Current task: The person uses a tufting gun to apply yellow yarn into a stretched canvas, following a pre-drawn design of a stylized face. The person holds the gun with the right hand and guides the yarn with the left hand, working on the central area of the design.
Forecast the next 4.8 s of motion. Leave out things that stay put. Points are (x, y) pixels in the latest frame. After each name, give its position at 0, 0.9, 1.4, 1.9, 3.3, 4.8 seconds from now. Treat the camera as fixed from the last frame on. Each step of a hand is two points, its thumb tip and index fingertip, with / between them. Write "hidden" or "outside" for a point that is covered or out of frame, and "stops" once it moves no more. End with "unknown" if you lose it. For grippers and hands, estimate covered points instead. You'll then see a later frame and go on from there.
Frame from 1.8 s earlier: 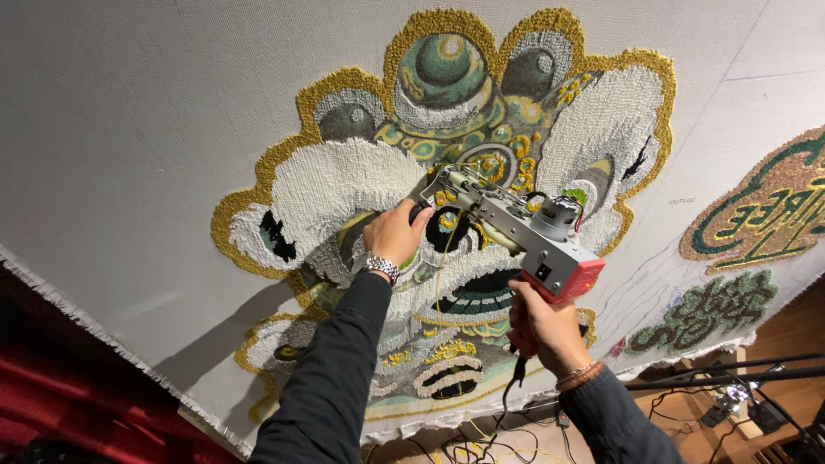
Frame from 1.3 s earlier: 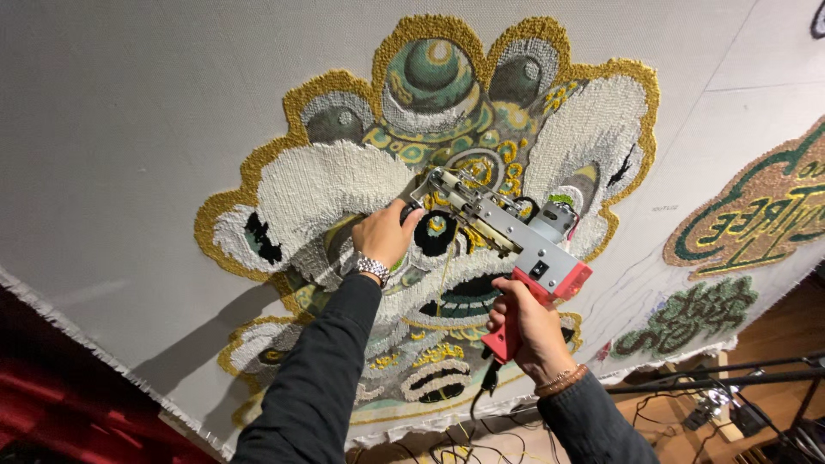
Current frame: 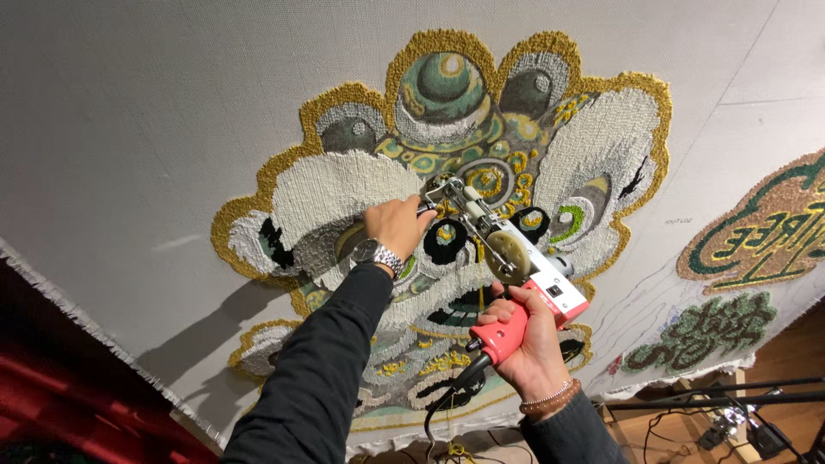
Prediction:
red and silver tufting gun: (516, 264) (508, 267) (511, 269) (557, 294) (573, 293) (523, 279)
left hand: (435, 214)/(412, 215) (437, 201)/(413, 197) (442, 204)/(418, 200) (471, 266)/(460, 255) (480, 287)/(481, 292) (435, 243)/(414, 238)
right hand: (511, 289)/(499, 287) (513, 282)/(505, 284) (519, 288)/(500, 282) (570, 348)/(544, 329) (576, 351)/(555, 335) (500, 311)/(497, 315)

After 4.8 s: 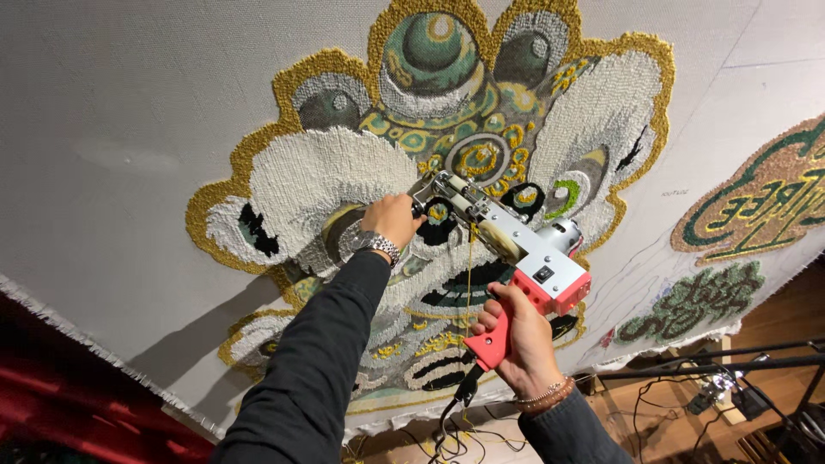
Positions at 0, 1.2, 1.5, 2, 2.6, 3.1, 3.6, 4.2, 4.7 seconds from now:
red and silver tufting gun: (518, 251) (522, 242) (522, 240) (525, 232) (515, 232) (511, 235) (512, 234) (517, 232) (520, 227)
left hand: (427, 218)/(405, 213) (426, 213)/(409, 212) (426, 209)/(411, 207) (436, 204)/(415, 209) (435, 202)/(414, 207) (435, 199)/(415, 205) (439, 199)/(422, 209) (429, 206)/(427, 204) (440, 197)/(427, 208)
right hand: (497, 284)/(493, 289) (501, 281)/(497, 282) (503, 284)/(498, 282) (507, 285)/(509, 289) (509, 287)/(512, 279) (520, 291)/(525, 272) (546, 287)/(547, 264) (559, 289)/(555, 244) (572, 265)/(562, 226)

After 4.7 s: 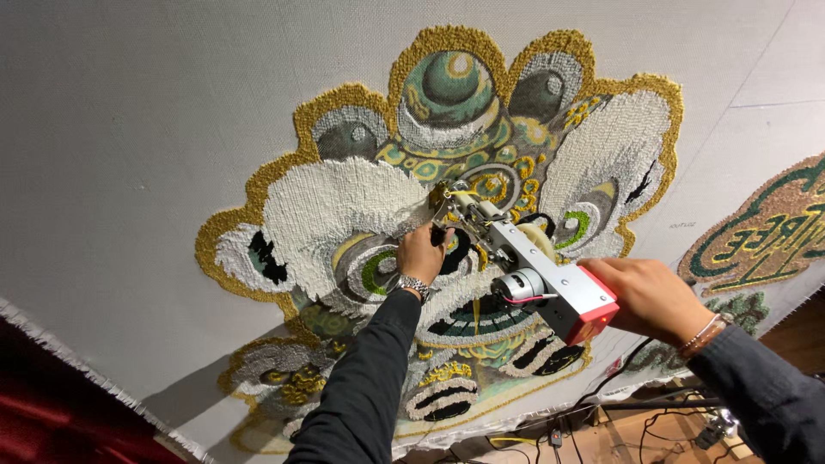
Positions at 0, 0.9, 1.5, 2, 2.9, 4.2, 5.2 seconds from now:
red and silver tufting gun: (535, 264) (556, 252) (621, 270) (621, 304) (601, 335) (601, 340) (593, 310)
left hand: (453, 231)/(439, 241) (465, 240)/(447, 243) (519, 254)/(521, 260) (517, 267)/(513, 275) (442, 225)/(448, 183) (443, 235)/(438, 237) (500, 315)/(499, 316)
right hand: (591, 306)/(580, 265) (619, 251)/(588, 216) (655, 322)/(651, 291) (628, 367)/(603, 339) (603, 403)/(584, 379) (599, 403)/(579, 383) (629, 373)/(594, 355)

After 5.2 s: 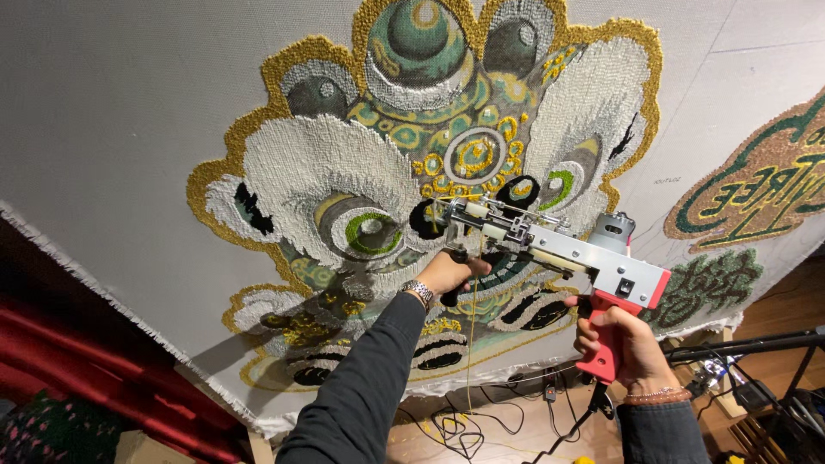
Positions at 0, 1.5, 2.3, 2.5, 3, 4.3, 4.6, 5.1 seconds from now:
red and silver tufting gun: (574, 260) (559, 244) (509, 227) (510, 224) (513, 224) (505, 225) (510, 221) (518, 225)
left hand: (484, 268)/(485, 269) (466, 243)/(464, 246) (424, 203)/(404, 200) (424, 198)/(405, 187) (429, 200)/(411, 189) (433, 197)/(425, 183) (434, 199)/(433, 191) (455, 200)/(451, 201)
right hand: (599, 319)/(568, 304) (570, 298)/(545, 284) (484, 271)/(479, 266) (484, 268)/(480, 265) (492, 273)/(495, 278) (532, 275)/(530, 246) (538, 275)/(542, 229) (550, 274)/(553, 228)

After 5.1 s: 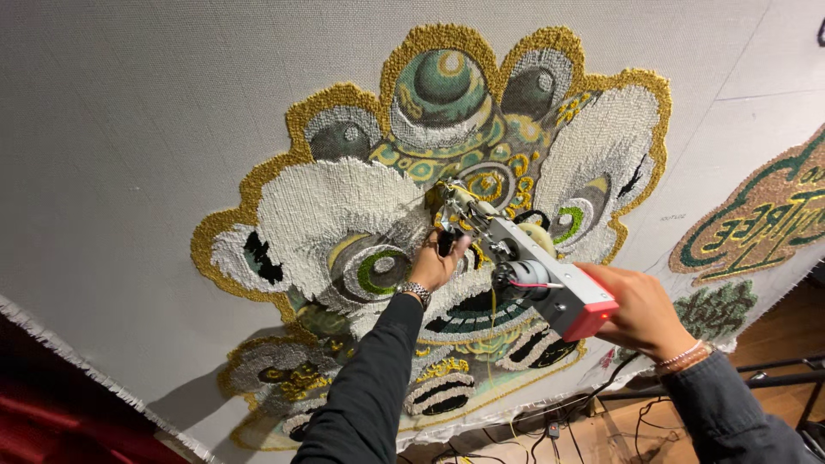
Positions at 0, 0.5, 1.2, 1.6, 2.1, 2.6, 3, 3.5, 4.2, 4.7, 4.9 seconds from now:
red and silver tufting gun: (535, 267) (636, 260) (623, 292) (621, 316) (614, 334) (618, 339) (606, 333) (598, 335) (597, 300) stops
left hand: (466, 241)/(460, 241) (528, 262)/(532, 265) (459, 222)/(445, 207) (438, 207)/(435, 208) (446, 192)/(433, 192) (437, 218)/(432, 188) (489, 322)/(485, 287) (495, 321)/(495, 326) (492, 294)/(491, 294) stops
right hand: (577, 318)/(575, 271) (661, 322)/(647, 285) (646, 350)/(633, 348) (634, 381)/(614, 355) (631, 399)/(620, 404) (628, 411)/(617, 401) (626, 404)/(591, 378) (618, 404)/(582, 381) (611, 370)/(599, 363) (621, 363)/(606, 354) (620, 370)/(604, 356)

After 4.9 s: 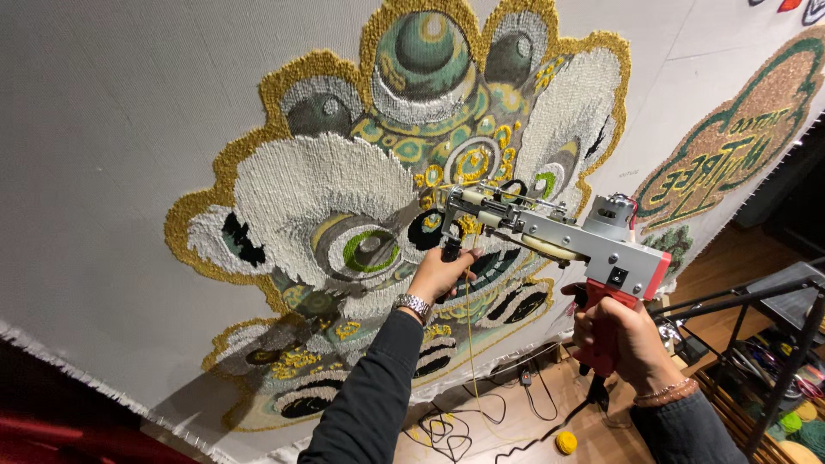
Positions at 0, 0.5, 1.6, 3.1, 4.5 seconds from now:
red and silver tufting gun: (576, 247) (575, 246) (513, 231) (509, 233) (494, 235)
left hand: (479, 252)/(476, 260) (473, 252)/(470, 258) (411, 211)/(389, 211) (416, 213)/(397, 213) (413, 209)/(396, 198)
right hand: (598, 310)/(582, 300) (593, 304)/(577, 301) (503, 256)/(491, 249) (496, 281)/(489, 273) (503, 294)/(506, 280)

